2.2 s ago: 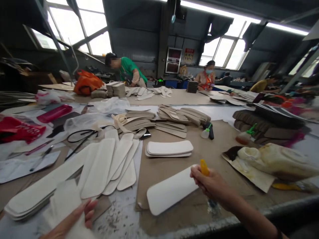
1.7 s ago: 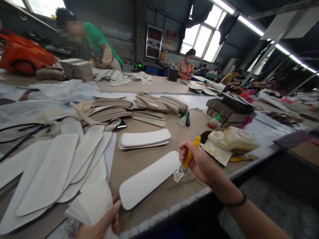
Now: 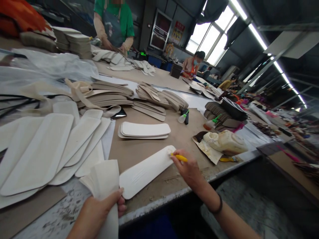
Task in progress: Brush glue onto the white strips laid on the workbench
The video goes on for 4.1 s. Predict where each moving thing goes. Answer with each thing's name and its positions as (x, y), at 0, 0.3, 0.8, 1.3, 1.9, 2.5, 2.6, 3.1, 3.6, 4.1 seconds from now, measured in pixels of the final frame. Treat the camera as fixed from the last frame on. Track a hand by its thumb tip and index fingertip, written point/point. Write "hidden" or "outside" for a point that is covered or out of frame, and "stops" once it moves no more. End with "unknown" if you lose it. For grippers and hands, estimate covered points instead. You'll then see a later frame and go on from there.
yellow-handled glue brush: (178, 157) (181, 164) (151, 178) (166, 163) (188, 157) (178, 167) (169, 172) (147, 204) (150, 205) (152, 196)
bundle of thin white fabric strips: (106, 196) (106, 194) (104, 199) (106, 198) (106, 203) (98, 205) (97, 212) (107, 231) (108, 224) (106, 223)
thin white fabric strip: hidden hidden hidden hidden hidden hidden hidden (120, 209) (129, 215) (128, 211)
left hand: (125, 189)/(124, 198) (125, 189)/(123, 197) (126, 189)/(123, 197) (124, 189)/(123, 199) (123, 189)/(123, 199) (121, 189)/(119, 199) (121, 192)/(118, 203) (129, 212)/(135, 218) (133, 211)/(125, 185) (133, 202)/(126, 186)
right hand: (172, 157)/(172, 158) (174, 164)/(172, 162) (151, 172)/(152, 175) (161, 161)/(162, 164) (181, 155)/(182, 156) (176, 156)/(173, 164) (162, 163)/(160, 173) (124, 197)/(135, 193) (129, 196)/(139, 197) (135, 180)/(141, 183)

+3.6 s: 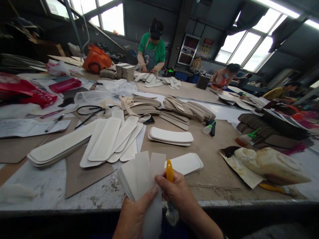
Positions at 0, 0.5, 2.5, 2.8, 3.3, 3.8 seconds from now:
yellow-handled glue brush: (171, 190) (173, 185) (193, 160) (191, 161) (198, 156) (203, 166)
bundle of thin white fabric strips: (141, 193) (139, 193) (136, 181) (135, 182) (135, 180) (133, 187)
thin white fabric strip: (156, 189) (155, 186) (168, 170) stops
left hand: (158, 187)/(152, 173) (158, 184)/(153, 174) (149, 178)/(142, 195) (148, 179)/(140, 197) (147, 179)/(141, 197) (147, 180)/(142, 192)
right hand: (156, 176)/(162, 183) (161, 168)/(164, 175) (188, 163)/(189, 165) (187, 163)/(189, 164) (195, 156)/(197, 158) (196, 165)/(196, 168)

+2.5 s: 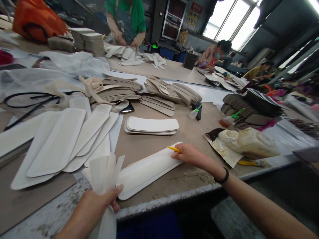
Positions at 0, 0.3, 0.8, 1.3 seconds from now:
yellow-handled glue brush: (178, 151) (177, 151) (184, 145) (189, 155)
bundle of thin white fabric strips: (105, 193) (105, 192) (105, 190) (102, 200)
right hand: (173, 155)/(175, 156) (172, 155)/(175, 155) (181, 146)/(183, 147) (182, 155)/(182, 157)

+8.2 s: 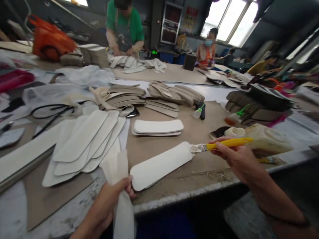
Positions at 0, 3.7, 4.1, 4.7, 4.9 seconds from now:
yellow-handled glue brush: (219, 145) (156, 203) (169, 203) (156, 169) (147, 166)
bundle of thin white fabric strips: hidden (117, 229) (117, 229) (112, 201) (113, 198)
thin white fabric strip: hidden (138, 195) (151, 207) (164, 180) (160, 175)
right hand: (216, 141)/(215, 140) (137, 191)/(145, 193) (155, 192)/(160, 203) (147, 176)/(156, 178) (142, 173)/(149, 175)

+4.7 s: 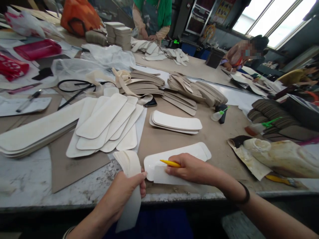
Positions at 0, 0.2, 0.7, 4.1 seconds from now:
yellow-handled glue brush: (175, 165) (165, 159) (159, 161) (207, 149)
bundle of thin white fabric strips: (131, 186) (132, 183) (132, 183) (138, 173)
thin white fabric strip: (182, 178) (177, 172) (179, 172) (174, 163)
left hand: (150, 172)/(148, 179) (149, 172)/(144, 185) (149, 172)/(146, 181) (155, 170)/(147, 183)
right hand: (166, 170)/(175, 174) (160, 166)/(166, 169) (158, 165)/(158, 165) (204, 149)/(203, 151)

